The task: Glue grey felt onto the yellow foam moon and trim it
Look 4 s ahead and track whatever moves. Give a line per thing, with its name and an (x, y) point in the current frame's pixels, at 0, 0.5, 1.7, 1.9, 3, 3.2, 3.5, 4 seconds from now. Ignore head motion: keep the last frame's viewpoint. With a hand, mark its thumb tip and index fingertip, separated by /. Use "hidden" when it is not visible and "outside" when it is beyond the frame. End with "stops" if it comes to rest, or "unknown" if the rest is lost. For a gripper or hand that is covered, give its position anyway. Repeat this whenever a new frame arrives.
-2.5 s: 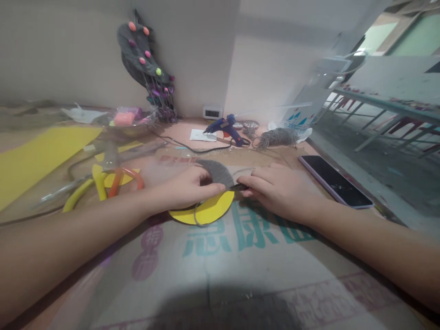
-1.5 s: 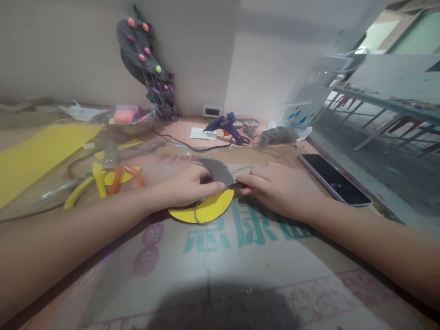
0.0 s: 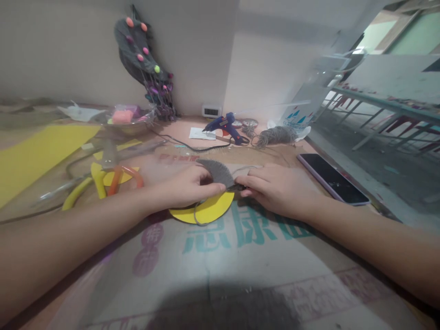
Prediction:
yellow crescent moon partly wrapped in grey: (223, 192) (223, 193) (225, 192) (225, 192) (221, 172) stops
grey yarn strand: (239, 170) (239, 170) (240, 170) (240, 169) (205, 211) stops
left hand: (226, 188)/(217, 194) (227, 188)/(217, 195) (227, 185)/(208, 196) (227, 186)/(211, 196) (224, 163)/(213, 179) stops
right hand: (240, 192)/(238, 184) (241, 193)/(239, 184) (242, 190)/(238, 182) (241, 193)/(237, 183) (232, 154)/(233, 166) (220, 169)/(224, 173) stops

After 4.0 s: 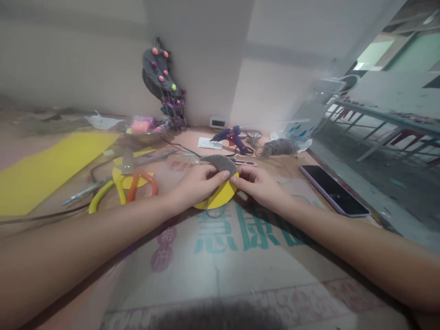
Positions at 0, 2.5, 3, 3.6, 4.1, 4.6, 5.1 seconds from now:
yellow crescent moon partly wrapped in grey: (228, 182) hidden (219, 160) (221, 167) stops
blue hot glue gun: (231, 136) (231, 136) (231, 136) (231, 133) (246, 125) (226, 131) (269, 139)
right hand: (230, 178)/(231, 182) (231, 229)/(206, 215) (238, 179)/(243, 182) (227, 146)/(231, 141) (237, 137)/(236, 141) (223, 144)/(225, 145) (255, 150)/(254, 155)

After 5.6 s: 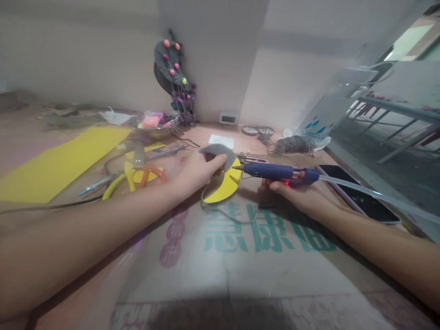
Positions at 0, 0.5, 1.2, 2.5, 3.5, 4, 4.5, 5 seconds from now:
blue hot glue gun: (282, 173) (273, 178) (273, 178) hidden (278, 175) (280, 173) (282, 171) hidden

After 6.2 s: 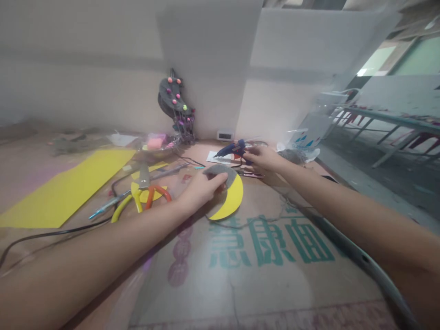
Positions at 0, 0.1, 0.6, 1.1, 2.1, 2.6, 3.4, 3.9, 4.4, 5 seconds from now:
yellow crescent moon partly wrapped in grey: (234, 184) (232, 179) (225, 165) (225, 157) (209, 149) (200, 144) (235, 185) (238, 198) (239, 207) (242, 209)
grey yarn strand: (249, 222) (249, 222) (225, 220) (223, 207) (265, 161) (255, 152) (243, 191) (249, 189) stops
left hand: (228, 176)/(224, 187) (225, 170)/(222, 181) (217, 156)/(216, 164) (211, 148)/(213, 155) unknown
right hand: (243, 156)/(244, 157) (247, 161)/(246, 162) (229, 232)/(225, 241) (231, 224)/(223, 194) (297, 156)/(307, 165) (326, 158)/(324, 163) (244, 192)/(236, 172) (250, 197)/(251, 201) (251, 196)/(249, 198) (248, 195)/(246, 199)

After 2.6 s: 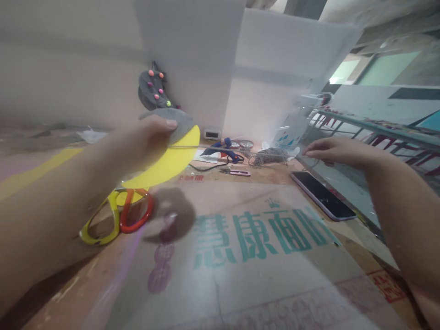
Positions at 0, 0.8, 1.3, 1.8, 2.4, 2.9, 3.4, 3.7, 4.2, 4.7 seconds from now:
yellow crescent moon partly wrapped in grey: (182, 140) (220, 182) (224, 195) (225, 204) (227, 206) (233, 197) (230, 193) (229, 194) stops
grey yarn strand: (241, 149) (228, 188) (234, 186) (234, 187) (234, 185) (239, 185) (240, 188) (240, 188) (241, 188) hidden
left hand: (174, 125)/(183, 135) (212, 172)/(207, 180) (218, 187)/(214, 191) (219, 195)/(218, 194) (222, 197)/(220, 196) (228, 206)/(223, 205) (225, 204)/(226, 201) (225, 205)/(228, 202) (226, 208)/(234, 203) (229, 208)/(223, 208)
right hand: (304, 155)/(303, 159) (229, 188)/(221, 169) (235, 194)/(236, 197) (236, 193)/(235, 194) (233, 191)/(231, 196) (238, 185)/(241, 193) (241, 186)/(243, 188) (241, 183)/(244, 187) (241, 182)/(242, 185) (240, 187)/(238, 189)

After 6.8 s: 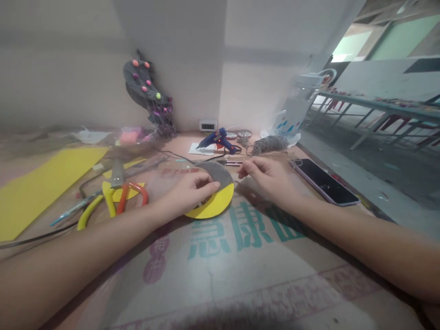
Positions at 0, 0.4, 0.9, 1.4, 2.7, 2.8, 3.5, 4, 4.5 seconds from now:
yellow crescent moon partly wrapped in grey: (223, 187) (224, 185) (224, 186) (222, 186) (223, 192) (223, 193) (223, 192) (223, 199) (223, 198)
grey yarn strand: (240, 180) (235, 179) (235, 177) (240, 178) (230, 183) (230, 183) (232, 178) (243, 183) (243, 185)
right hand: (242, 163)/(240, 174) (234, 175)/(232, 180) (235, 177)/(237, 183) (247, 159)/(246, 165) (229, 183)/(233, 189) (229, 183)/(232, 189) (238, 167)/(235, 178) (249, 155)/(246, 161) (230, 162)/(229, 160)

